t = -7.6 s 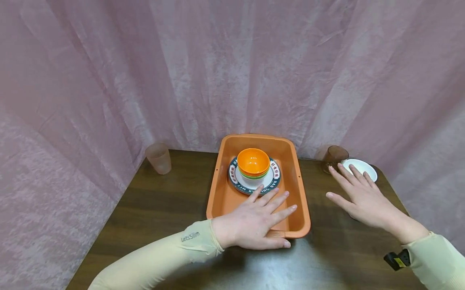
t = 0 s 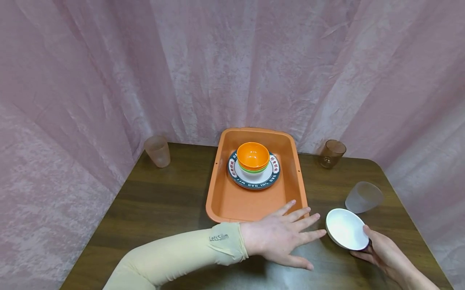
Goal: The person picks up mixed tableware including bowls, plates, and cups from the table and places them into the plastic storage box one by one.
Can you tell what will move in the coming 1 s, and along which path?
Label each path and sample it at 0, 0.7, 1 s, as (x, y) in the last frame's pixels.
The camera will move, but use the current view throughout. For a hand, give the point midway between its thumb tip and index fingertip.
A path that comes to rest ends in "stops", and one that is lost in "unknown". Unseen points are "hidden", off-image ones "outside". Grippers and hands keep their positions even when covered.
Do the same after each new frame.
white bowl: (347, 230) (360, 227) (362, 217)
right hand: (359, 226) (373, 224) (376, 216)

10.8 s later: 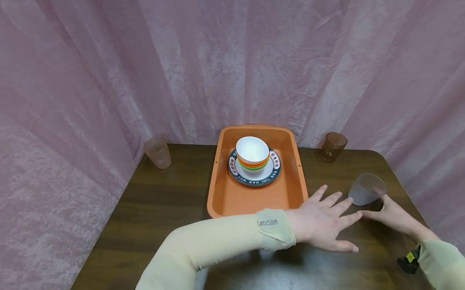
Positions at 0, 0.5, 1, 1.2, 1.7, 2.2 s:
right hand: (362, 196) (358, 196) (357, 195) (358, 195) (358, 194) (354, 188)

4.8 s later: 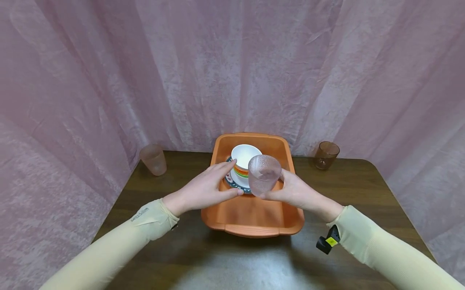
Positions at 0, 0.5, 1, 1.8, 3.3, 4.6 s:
clear frosted cup: (264, 175) (260, 174) (258, 175) (258, 177) (251, 179) (268, 197)
left hand: (238, 174) (252, 173) (256, 174) (257, 177) (250, 180) (268, 197)
right hand: (256, 184) (252, 183) (251, 185) (251, 187) (276, 193) (292, 211)

